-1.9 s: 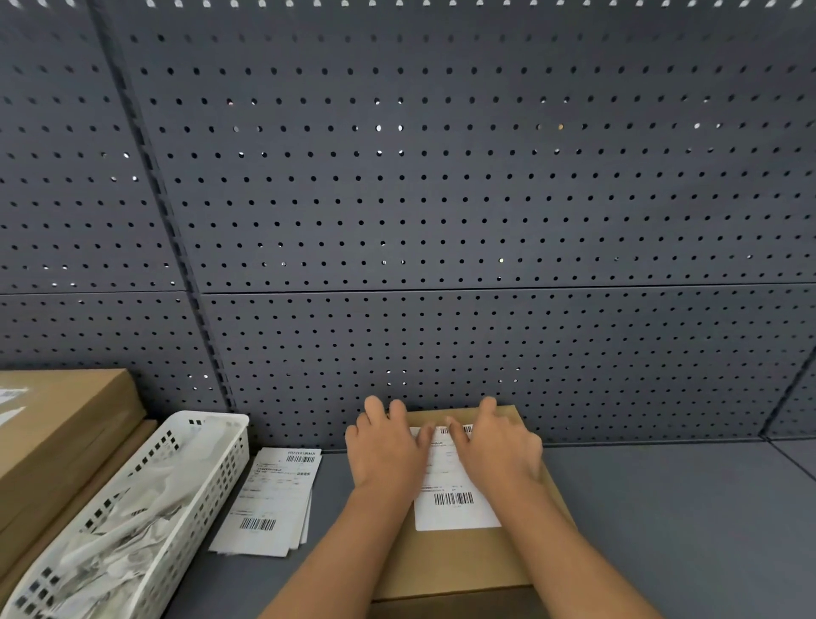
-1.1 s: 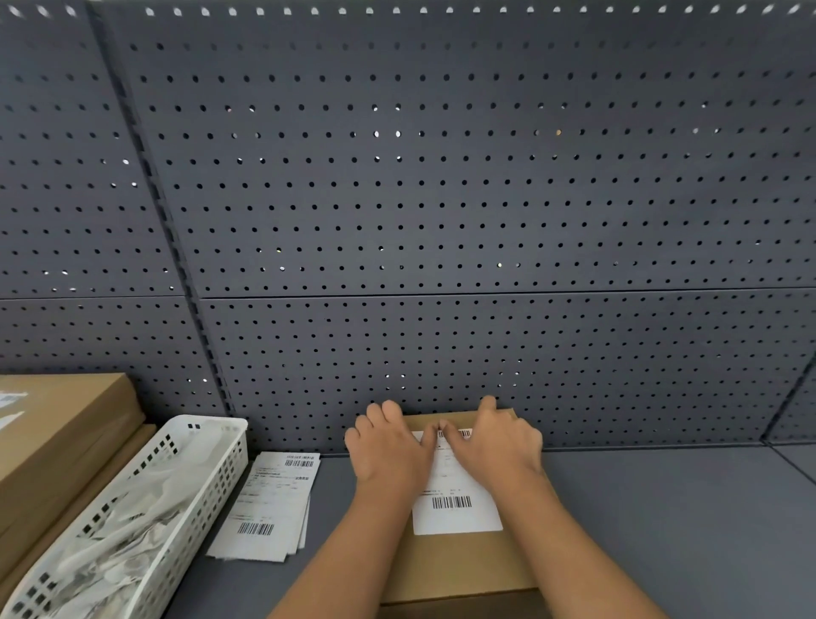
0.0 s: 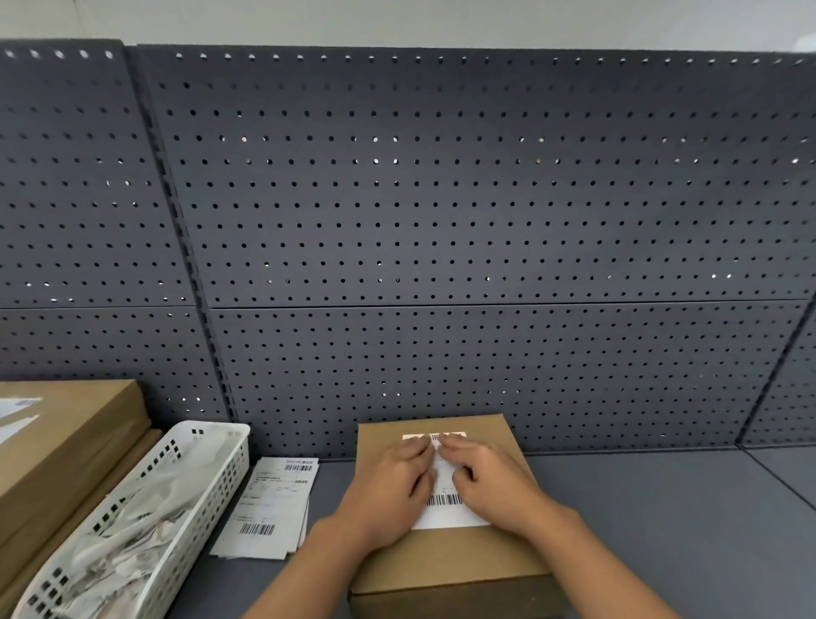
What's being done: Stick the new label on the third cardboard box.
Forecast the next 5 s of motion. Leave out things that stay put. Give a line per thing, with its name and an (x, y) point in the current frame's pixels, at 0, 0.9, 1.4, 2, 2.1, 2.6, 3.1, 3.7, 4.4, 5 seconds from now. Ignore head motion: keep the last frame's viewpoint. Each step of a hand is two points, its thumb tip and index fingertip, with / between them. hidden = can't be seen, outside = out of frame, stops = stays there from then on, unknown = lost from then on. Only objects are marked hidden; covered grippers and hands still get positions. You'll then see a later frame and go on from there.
left hand: (433, 464)/(433, 433) (443, 483)/(449, 467) (443, 492)/(455, 477) (433, 519)/(444, 498) (433, 529)/(450, 503) (438, 541)/(448, 498) (437, 542)/(454, 512) (430, 516)/(433, 462) (383, 490)/(326, 481) (402, 517)/(394, 503)
right hand: (461, 465)/(438, 439) (470, 471)/(442, 450) (460, 489)/(435, 457) (471, 506)/(439, 493) (469, 512)/(436, 491) (474, 522)/(439, 487) (471, 526)/(438, 518) (478, 514)/(447, 517) (497, 495)/(510, 484) (517, 503)/(510, 486)

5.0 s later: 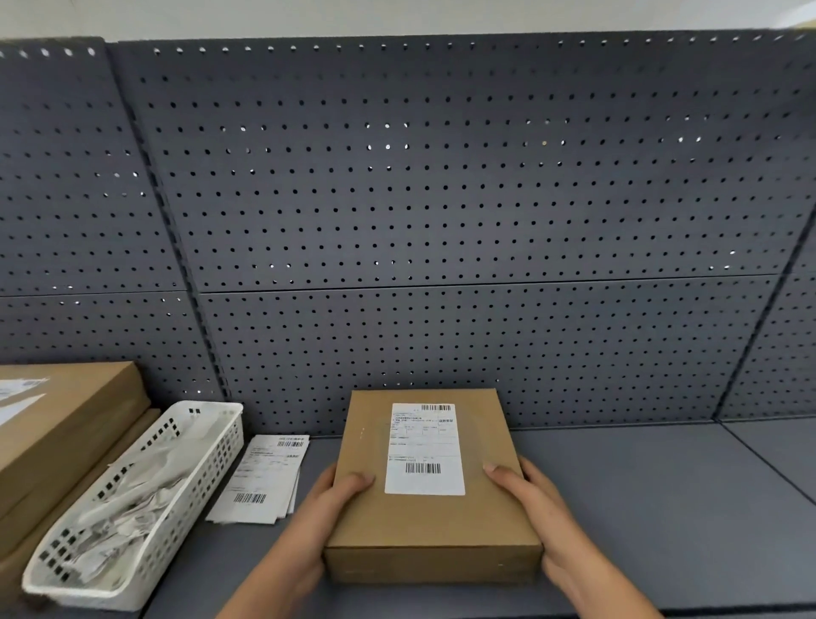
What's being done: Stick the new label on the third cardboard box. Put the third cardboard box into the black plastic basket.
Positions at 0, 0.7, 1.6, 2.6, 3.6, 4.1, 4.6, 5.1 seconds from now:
cardboard box with intact white label: (428, 482) (519, 478) outside outside outside outside outside outside
left hand: (379, 481)/(374, 471) (448, 462)/(450, 422) (768, 618)/(790, 582) outside outside outside outside outside
right hand: (485, 468)/(482, 454) (603, 488)/(596, 465) outside unknown

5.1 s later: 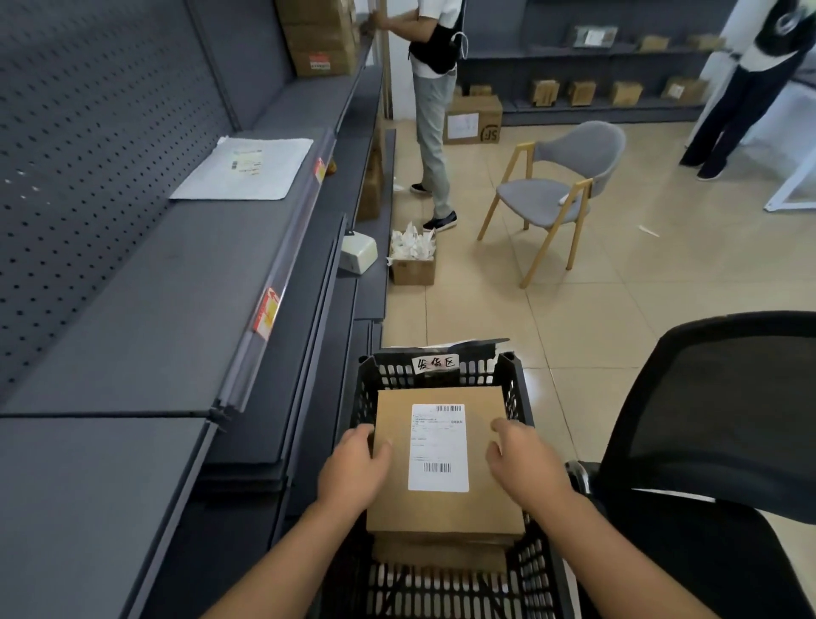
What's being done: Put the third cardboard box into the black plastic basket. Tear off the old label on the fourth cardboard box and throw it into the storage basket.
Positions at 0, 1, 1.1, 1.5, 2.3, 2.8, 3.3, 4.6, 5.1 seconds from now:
cardboard box with intact white label: (442, 462) (418, 534) (418, 534) (418, 534) hidden hidden hidden hidden hidden
left hand: (388, 434)/(374, 421) (202, 431)/(193, 378) (178, 446)/(162, 394) (16, 570)/outside unknown
right hand: (495, 440)/(492, 430) (331, 403)/(320, 355) (306, 406)/(293, 355) (187, 468)/(159, 409) outside unknown

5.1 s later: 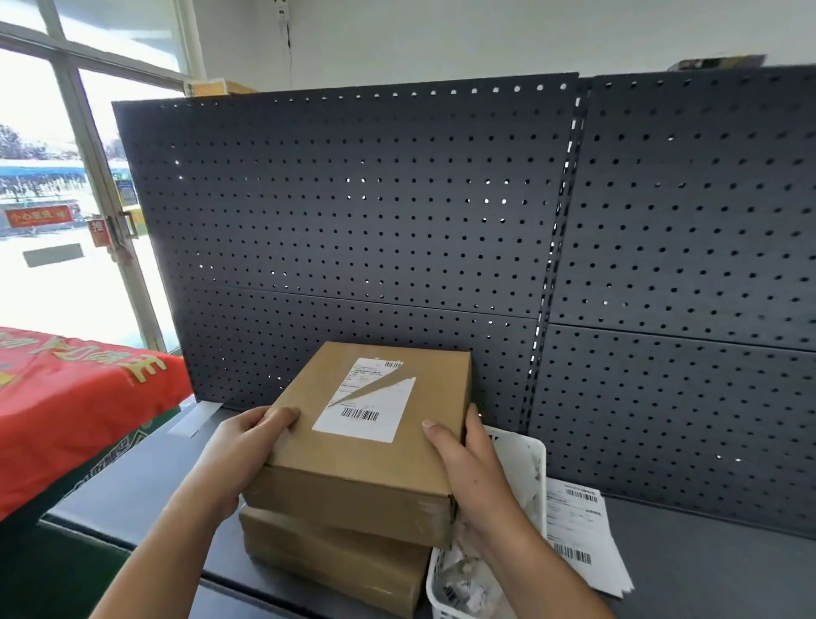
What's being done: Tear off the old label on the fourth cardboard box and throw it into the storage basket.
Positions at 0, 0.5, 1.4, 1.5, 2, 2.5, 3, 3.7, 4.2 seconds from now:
cardboard box with diagonally torn label: (365, 426) (466, 451) (806, 537) outside outside outside stops
left hand: (299, 405)/(301, 412) (392, 426)/(397, 431) (721, 514)/(701, 512) (749, 529)/(723, 520) (805, 589)/(806, 593) outside/(784, 576) outside/(799, 536) outside/(815, 543) outside/(815, 545)
right hand: (425, 417)/(456, 392) (562, 463)/(559, 431) outside outside outside outside outside outside outside

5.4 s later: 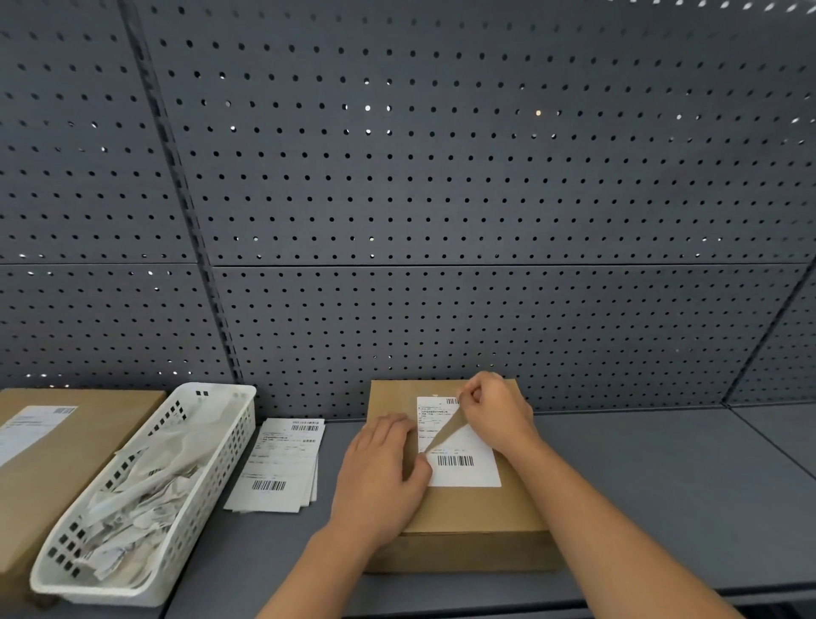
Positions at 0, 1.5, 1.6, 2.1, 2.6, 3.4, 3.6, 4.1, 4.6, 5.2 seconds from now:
left hand: (422, 452)/(417, 418) (421, 446)/(406, 400) stops
right hand: (468, 389)/(465, 398) (479, 399)/(468, 382) (477, 399)/(469, 382) (474, 395)/(465, 399) (474, 401)/(466, 395) (479, 394)/(464, 403) (481, 399)/(466, 405) (481, 401)/(464, 401) (474, 397)/(465, 410) (424, 396)/(419, 398)

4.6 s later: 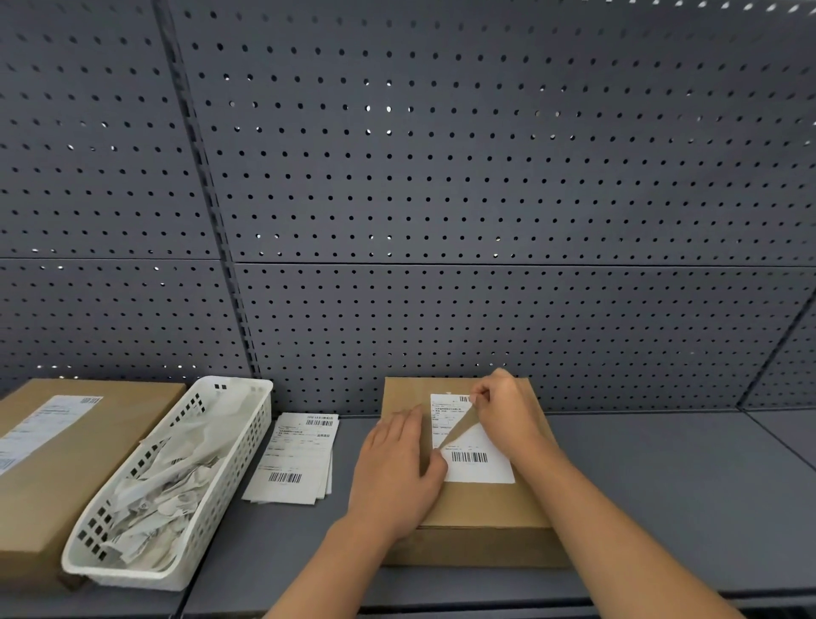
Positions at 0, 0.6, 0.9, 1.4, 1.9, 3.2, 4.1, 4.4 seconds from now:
right hand: (488, 396)/(478, 409) (438, 394)/(433, 395) (436, 393)/(434, 395) (429, 393)/(432, 396) (434, 395)/(436, 406) (444, 384)/(437, 385) (437, 393)/(431, 396) (431, 392)/(431, 396)

